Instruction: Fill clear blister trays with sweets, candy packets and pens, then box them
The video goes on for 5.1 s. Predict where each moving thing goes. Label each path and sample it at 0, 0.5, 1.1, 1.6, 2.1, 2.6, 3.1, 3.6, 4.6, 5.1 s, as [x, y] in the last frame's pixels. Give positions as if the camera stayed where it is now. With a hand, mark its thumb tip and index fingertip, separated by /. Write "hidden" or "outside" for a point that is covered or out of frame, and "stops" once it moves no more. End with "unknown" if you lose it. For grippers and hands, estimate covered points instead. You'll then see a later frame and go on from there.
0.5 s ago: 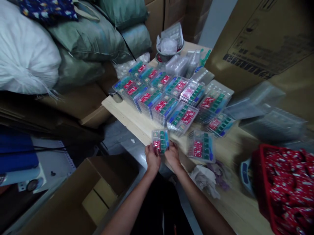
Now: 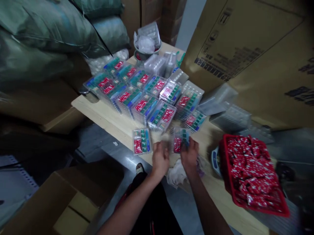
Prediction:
filled clear blister pack: [181, 140] [185, 142] [139, 142] [140, 141] [140, 141] hidden hidden hidden hidden hidden
filled clear blister pack: hidden hidden [178, 143] [180, 141] [186, 142] [139, 142] [141, 140] [141, 140] hidden hidden
filled clear blister pack: hidden hidden hidden hidden hidden [178, 143] [179, 141] [187, 143] [139, 139] [139, 139]
left hand: [163, 149]/[161, 141] [180, 152]/[179, 142] [135, 151]/[131, 144] [170, 152]/[170, 143] [179, 156]/[177, 144] [133, 150]/[131, 143] [164, 154]/[164, 144] [181, 152]/[181, 143] [152, 154]/[149, 144] [178, 151]/[176, 142]
right hand: [181, 146]/[184, 138] [193, 147]/[191, 142] [148, 149]/[150, 139] [185, 146]/[189, 140] [192, 150]/[191, 144] [148, 148]/[147, 139] [182, 146]/[185, 140] [192, 148]/[190, 144] [170, 145]/[172, 138] [189, 146]/[188, 144]

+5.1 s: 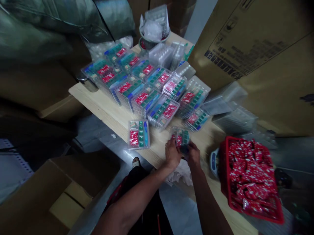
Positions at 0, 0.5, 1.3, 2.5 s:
filled clear blister pack: [182, 139] [144, 142] [138, 134] [138, 134]
filled clear blister pack: hidden [176, 140] [177, 140] [167, 154]
left hand: [177, 148]/[176, 139] [139, 156]/[135, 143] [173, 149]/[171, 141] [162, 167]/[157, 151]
right hand: [189, 144]/[188, 142] [158, 152]/[159, 139] [183, 144]/[181, 143] [177, 159]/[178, 148]

